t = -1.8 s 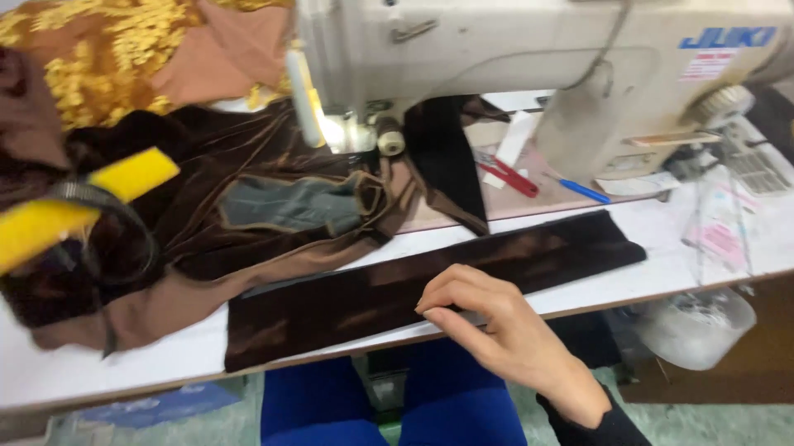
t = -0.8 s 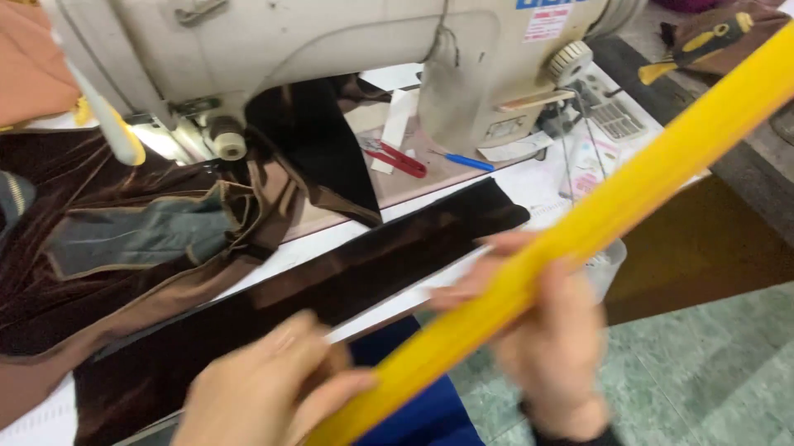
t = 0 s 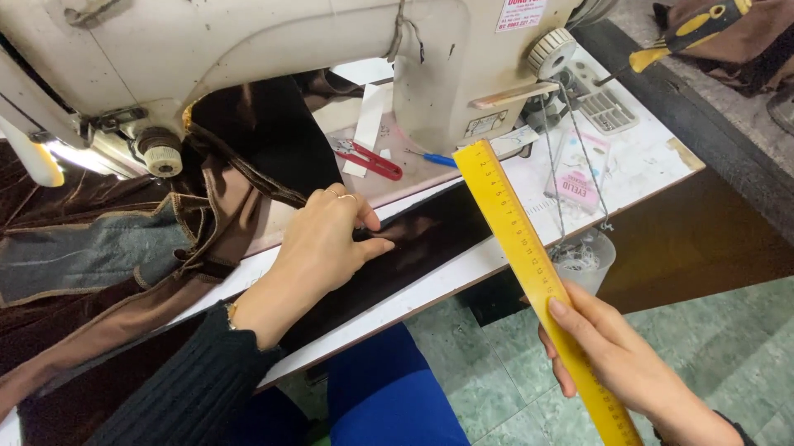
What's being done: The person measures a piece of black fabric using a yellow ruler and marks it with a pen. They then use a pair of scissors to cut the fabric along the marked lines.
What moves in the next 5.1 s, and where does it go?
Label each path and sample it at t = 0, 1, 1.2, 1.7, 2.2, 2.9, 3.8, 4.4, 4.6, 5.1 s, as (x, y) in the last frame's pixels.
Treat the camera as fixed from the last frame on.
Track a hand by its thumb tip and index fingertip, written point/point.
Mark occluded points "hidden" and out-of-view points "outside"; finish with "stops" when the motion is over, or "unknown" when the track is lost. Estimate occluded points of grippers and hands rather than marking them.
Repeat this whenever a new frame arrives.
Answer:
yellow ruler: (555, 304) (558, 297) (547, 303) (561, 313) (534, 307) (601, 311) (502, 334) stops
black fabric strip: (304, 312) (239, 334) (265, 344) (269, 323) (295, 311) (325, 356) (310, 367) stops
left hand: (389, 245)/(372, 232) (385, 247)/(387, 248) (430, 326)/(436, 330) (407, 308)/(430, 285) (422, 322)/(481, 298) (391, 294)/(383, 282) (376, 289)/(375, 251) stops
right hand: (551, 304)/(534, 319) (555, 302)/(542, 308) (541, 308)/(538, 327) (548, 307)/(538, 317) (533, 309)/(520, 323) (590, 304)/(573, 324) (483, 319)/(490, 343) stops

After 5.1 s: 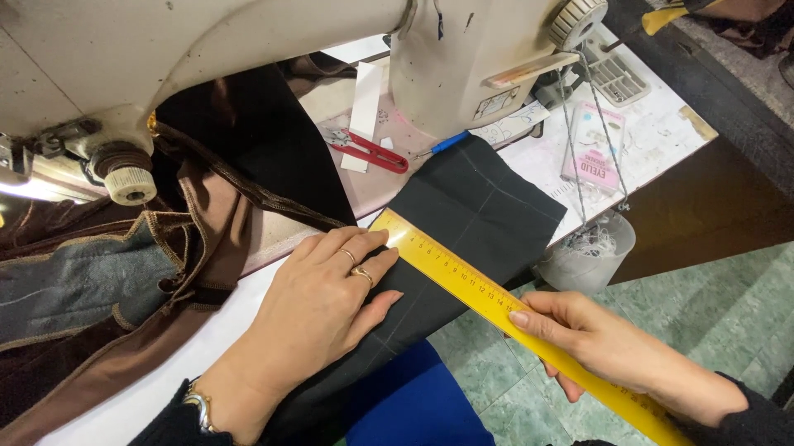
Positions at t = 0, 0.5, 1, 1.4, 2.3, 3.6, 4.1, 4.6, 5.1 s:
right hand: (511, 315)/(517, 345) (510, 314)/(517, 345) (502, 337)/(500, 267) (494, 340)/(483, 264) (496, 340)/(483, 264) (496, 255)/(455, 251) (482, 248)/(449, 246) (482, 261)/(454, 245) (542, 392)/(515, 302)

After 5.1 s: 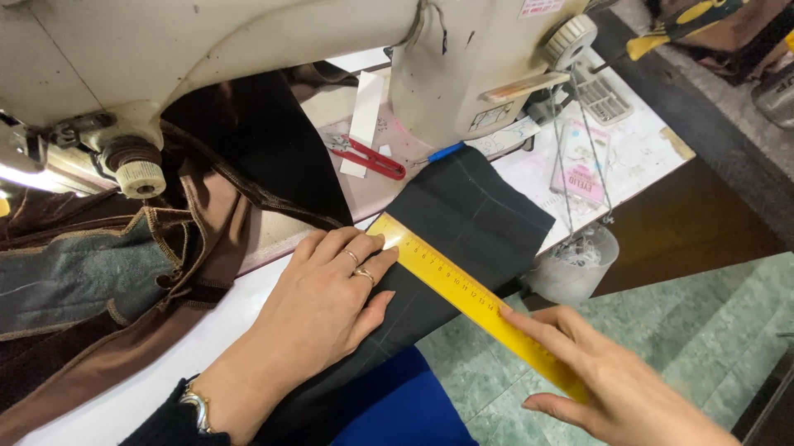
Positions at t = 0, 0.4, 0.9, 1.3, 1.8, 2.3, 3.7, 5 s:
yellow ruler: (521, 337) (634, 312) (741, 179) (637, 103) (668, 212) stops
black fabric strip: (325, 391) (325, 391) (325, 391) (325, 391) (325, 391) (323, 389) (135, 430) (250, 436)
left hand: (392, 297)/(392, 254) (393, 296)/(392, 251) (392, 297)/(393, 253) (392, 297)/(392, 256) (392, 298)/(392, 257) (381, 344)/(352, 266) outside outside
right hand: (526, 398)/(502, 309) (636, 359)/(622, 291) (679, 177)/(685, 138) (605, 106)/(607, 84) (617, 105)/(612, 107) (481, 188)/(493, 190) (447, 225)/(420, 194) (511, 223)/(508, 229)

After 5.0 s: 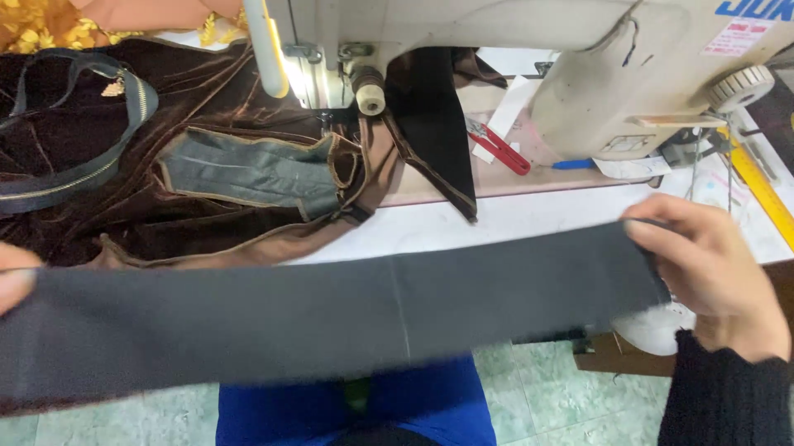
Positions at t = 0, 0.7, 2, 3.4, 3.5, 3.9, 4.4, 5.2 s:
black fabric strip: (360, 316) (355, 263) (370, 266) (363, 257) (355, 261) (358, 263) (367, 259) (367, 264)
left hand: (65, 265)/(84, 284) (365, 308)/(371, 267) (365, 285)/(369, 261) (363, 304)/(394, 279) (358, 306)/(390, 282) (347, 312)/(375, 285) (417, 287)/(426, 263) (487, 305)/(508, 248)
right hand: (626, 229)/(620, 235) (588, 230)/(589, 237) (577, 257)/(595, 243) (574, 255)/(588, 246) (573, 257)/(586, 246) (576, 255)/(582, 248) (575, 257)/(586, 249) (583, 249)/(599, 235)

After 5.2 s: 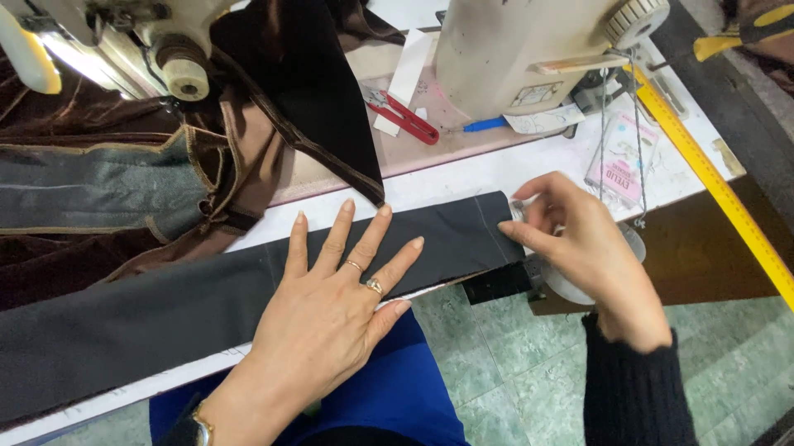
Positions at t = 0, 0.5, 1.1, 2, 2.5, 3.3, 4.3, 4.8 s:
black fabric strip: (261, 287) (229, 304) (261, 313) (234, 291) (248, 217) (212, 216) (115, 305) (146, 298)
brown velvet garment: (81, 198) (81, 198) (81, 198) (5, 160) outside (9, 120) (45, 148) (45, 148)
left hand: (408, 307)/(422, 241) (374, 319)/(376, 250) (277, 285)/(258, 273) (122, 300)/(93, 222) (24, 207)/(0, 164) outside outside unknown
right hand: (506, 225)/(520, 207) (443, 266)/(430, 210) (486, 225)/(497, 217) (468, 235)/(483, 231) (420, 202)/(426, 196) (414, 185)/(412, 178) (401, 231)/(402, 225) (393, 238)/(397, 241)

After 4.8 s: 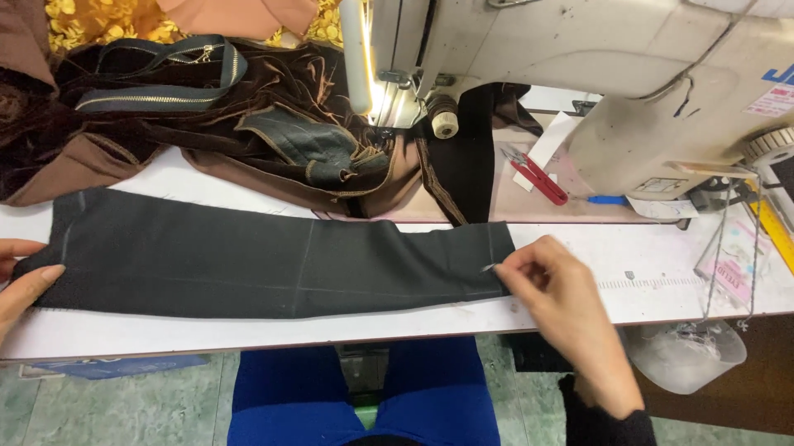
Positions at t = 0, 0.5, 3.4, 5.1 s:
black fabric strip: (288, 265) (290, 267) (406, 237) (406, 237)
right hand: (506, 268)/(508, 272) (538, 259)/(537, 254) (680, 287)/(665, 289) (693, 342)/(679, 338)

